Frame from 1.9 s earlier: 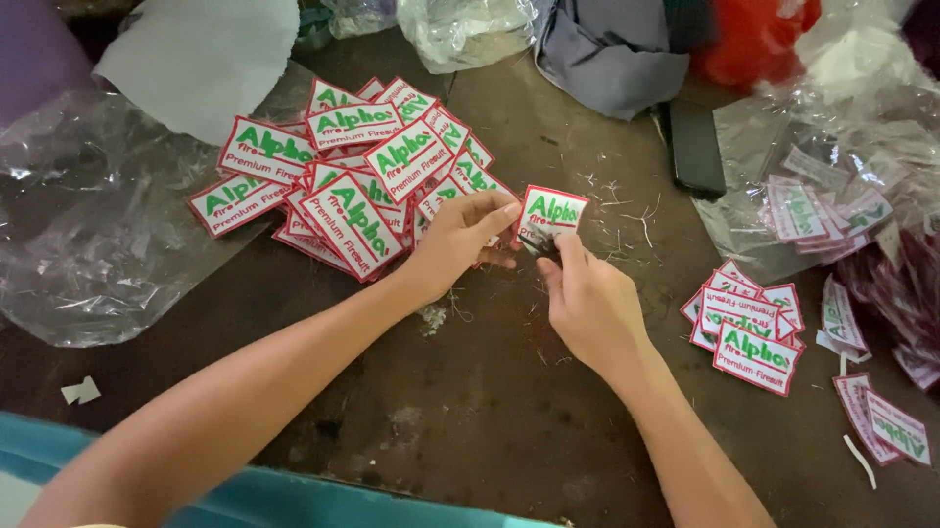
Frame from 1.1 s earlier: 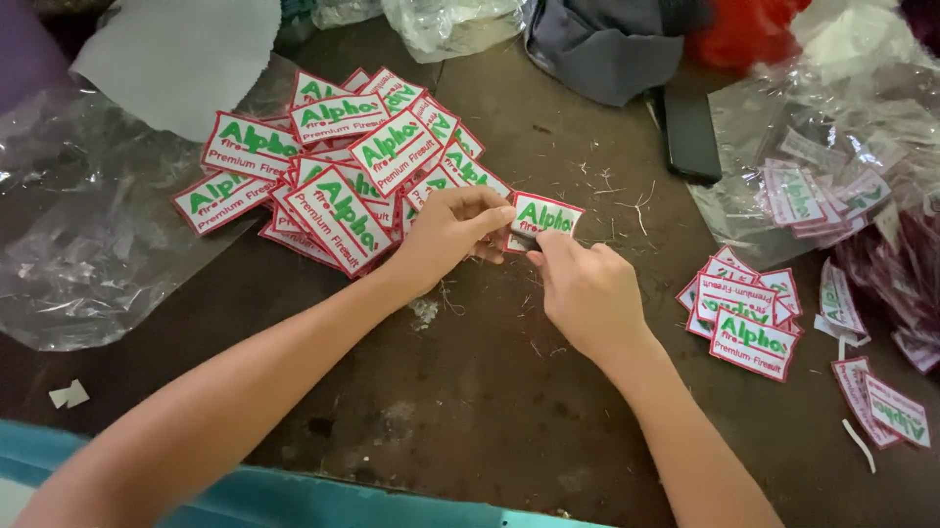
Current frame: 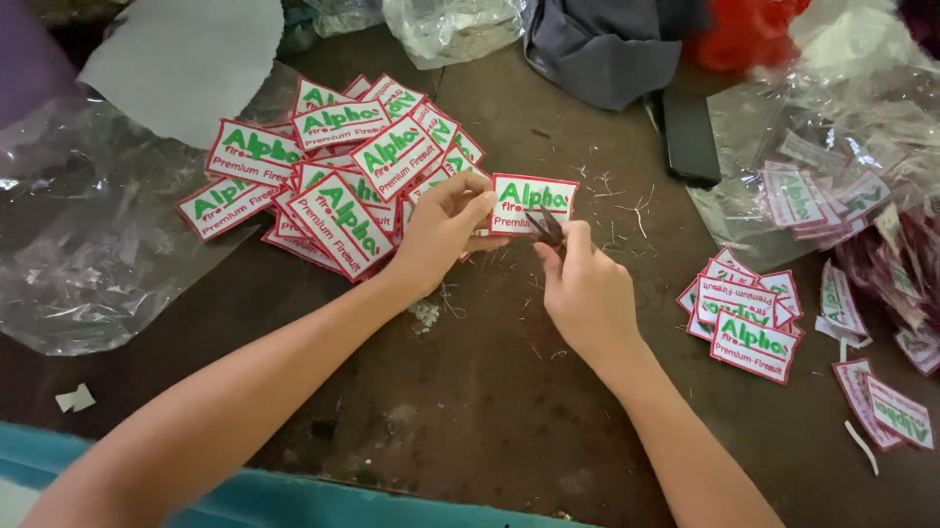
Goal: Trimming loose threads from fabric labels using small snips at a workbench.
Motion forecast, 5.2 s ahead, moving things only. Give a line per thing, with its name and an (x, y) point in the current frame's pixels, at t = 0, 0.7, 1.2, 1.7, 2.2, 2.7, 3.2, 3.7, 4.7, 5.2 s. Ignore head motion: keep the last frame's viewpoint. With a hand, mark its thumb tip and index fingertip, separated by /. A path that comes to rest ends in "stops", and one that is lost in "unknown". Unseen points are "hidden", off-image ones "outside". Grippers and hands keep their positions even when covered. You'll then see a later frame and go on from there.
red-bordered Alpha fabric label: (532, 205) (541, 215) (543, 217) (543, 220) (543, 217) (544, 222) (535, 191) (521, 193) stops
left hand: (489, 196)/(496, 198) (505, 212)/(509, 197) (505, 212)/(509, 194) (509, 216)/(514, 197) (505, 215)/(506, 202) (510, 216)/(513, 206) (493, 199)/(496, 188) (493, 208)/(495, 189) (511, 222)/(499, 195) (509, 221)/(496, 194)

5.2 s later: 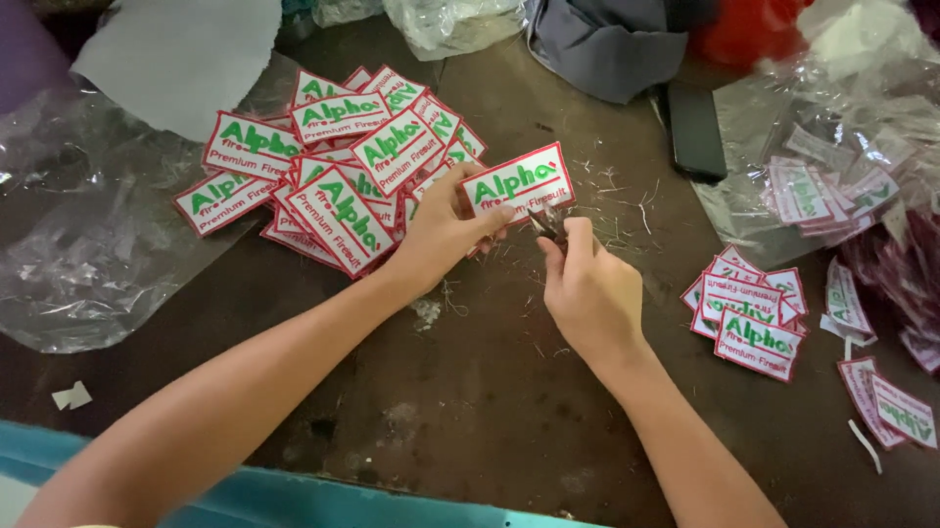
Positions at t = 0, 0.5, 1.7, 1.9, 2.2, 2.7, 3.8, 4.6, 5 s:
red-bordered Alpha fabric label: (519, 186) (523, 193) (523, 227) (523, 238) (523, 234) (517, 245) (527, 252) (527, 251) (528, 243)
small metal thread snips: (551, 227) (549, 225) (572, 218) (564, 221) (551, 231) (543, 234) (547, 235) stops
left hand: (512, 216)/(499, 187) (515, 216)/(507, 189) (529, 251)/(539, 184) (527, 234)/(540, 195) (509, 228)/(520, 204) (508, 212)/(519, 215) (519, 222)/(520, 207) stops
right hand: (542, 242)/(565, 237) (547, 241)/(556, 241) (559, 232)/(583, 225) (551, 235)/(576, 229) (542, 246)/(568, 240) (537, 250)/(559, 245) (541, 244)/(572, 259) (539, 243)/(555, 245) (537, 244)/(565, 242)

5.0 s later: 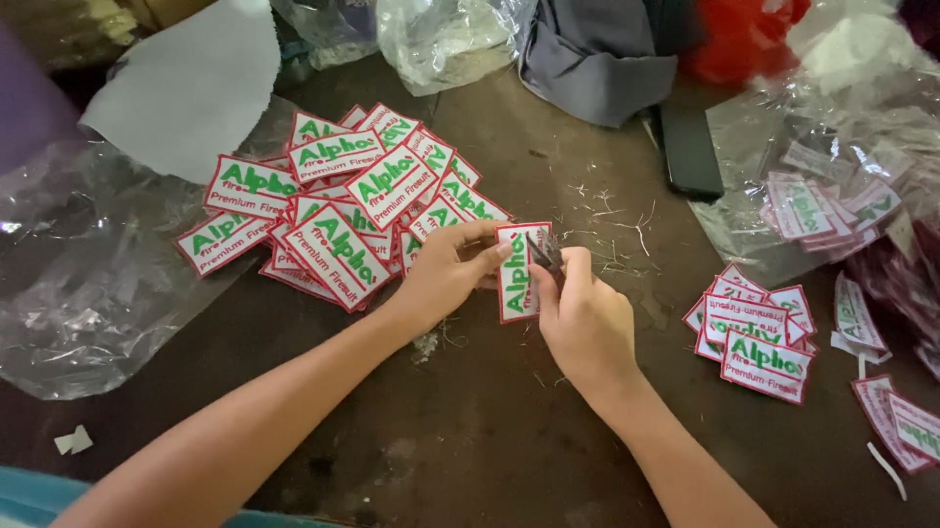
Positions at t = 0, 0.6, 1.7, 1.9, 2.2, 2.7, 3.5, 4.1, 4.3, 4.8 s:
red-bordered Alpha fabric label: (524, 271) (529, 275) (516, 281) (516, 280) (515, 279) (520, 285) (514, 289) (536, 242) (545, 260) (541, 253)
small metal thread snips: (545, 255) (545, 257) (544, 258) (537, 263) (540, 263) (538, 260) (574, 274) (604, 257) (609, 258) (590, 257)
left hand: (510, 246)/(518, 229) (517, 254)/(527, 244) (504, 252)/(509, 232) (501, 254)/(516, 227) (502, 256)/(515, 228) (513, 262)/(530, 238) (524, 281)/(523, 218) (525, 257)/(522, 241) (525, 274)/(525, 258) (509, 246)/(515, 242)
right hand: (534, 271)/(562, 268) (532, 271)/(560, 264) (539, 274)/(556, 273) (532, 280)/(555, 277) (535, 280)/(560, 277) (534, 275)/(557, 269) (543, 267)/(540, 280) (574, 246)/(568, 247) (569, 245)/(574, 251) (533, 276)/(597, 220)

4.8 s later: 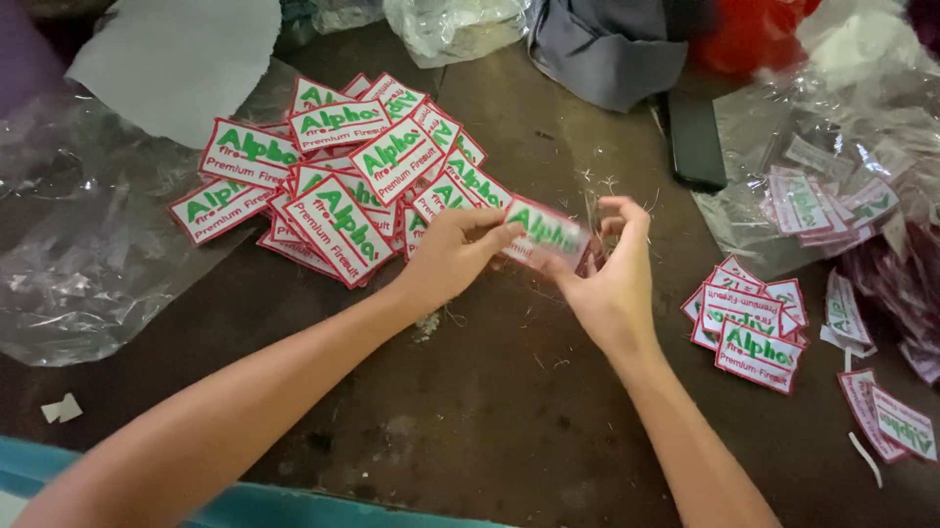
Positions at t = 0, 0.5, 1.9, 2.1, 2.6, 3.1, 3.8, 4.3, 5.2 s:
red-bordered Alpha fabric label: (545, 236) (544, 213) (543, 210) (543, 210) (548, 219) (547, 219) (551, 227) (545, 221) (546, 215)
small metal thread snips: (595, 242) (563, 238) (542, 245) (542, 240) (561, 240) (559, 238) (565, 239) (555, 238) (555, 235)
left hand: (513, 228)/(518, 224) (519, 219)/(526, 206) (519, 235)/(528, 216) (512, 238)/(517, 220) (522, 235)/(533, 207) (523, 237)/(535, 211) (523, 239)/(536, 216) (519, 232)/(534, 210) (523, 231)/(533, 203)
right hand: (537, 259)/(604, 204) (553, 248)/(574, 236) (536, 260)/(555, 253) (540, 259)/(554, 259) (545, 252)/(573, 244) (546, 254)/(572, 246) (556, 251)/(567, 247) (550, 253)/(564, 252) (544, 255)/(565, 250)

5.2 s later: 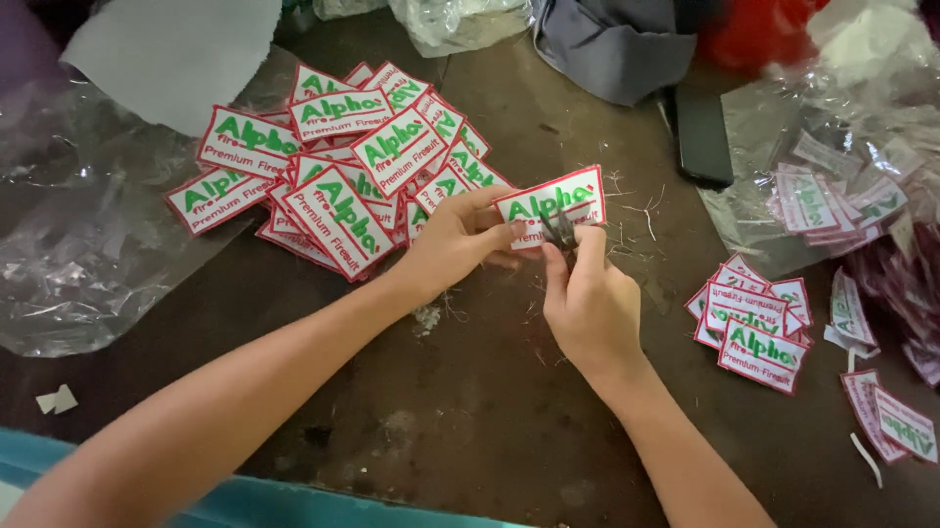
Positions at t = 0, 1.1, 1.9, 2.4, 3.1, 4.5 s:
red-bordered Alpha fabric label: (551, 208) (545, 216) (546, 215) (540, 219) (536, 222) (543, 220)
left hand: (528, 225)/(538, 196) (523, 235)/(536, 210) (523, 229)/(534, 206) (518, 235)/(533, 195) (512, 240)/(538, 205) (521, 230)/(524, 224)

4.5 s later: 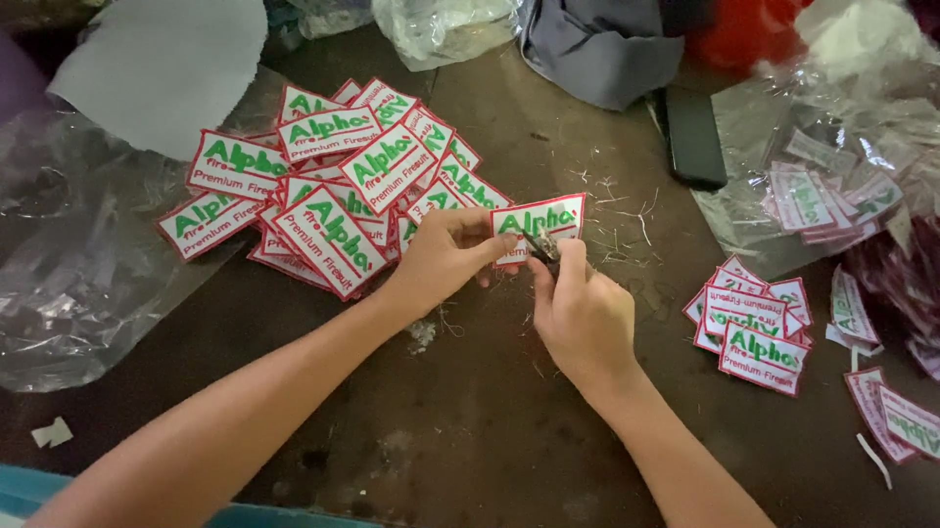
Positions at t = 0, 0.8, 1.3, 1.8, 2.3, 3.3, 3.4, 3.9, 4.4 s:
red-bordered Alpha fabric label: (538, 229) (546, 241) (515, 245) (417, 216) stops
small metal thread snips: (542, 249) (617, 251) (603, 253) (589, 237) (578, 230) (633, 244) (624, 243) (612, 218) (655, 218)
red-bordered Alpha fabric label: (762, 356) (762, 356) (762, 356) (762, 356) (749, 361) (566, 164) (570, 176) (554, 191) (594, 193)
left hand: (516, 241)/(518, 234) (515, 250)/(528, 221) (489, 231)/(502, 219) (451, 203)/(464, 174) (720, 382)/(747, 326) (551, 176)/(549, 179) (553, 177)/(555, 185) (547, 160)/(547, 152) (513, 151)/(534, 180)
right hand: (532, 261)/(561, 253) (577, 246)/(621, 231) (578, 235)/(568, 259) (585, 254)/(605, 237) (582, 243)/(596, 236) (655, 185)/(625, 209) (648, 179)/(613, 202) (590, 190)/(579, 216) (639, 199)/(616, 227)

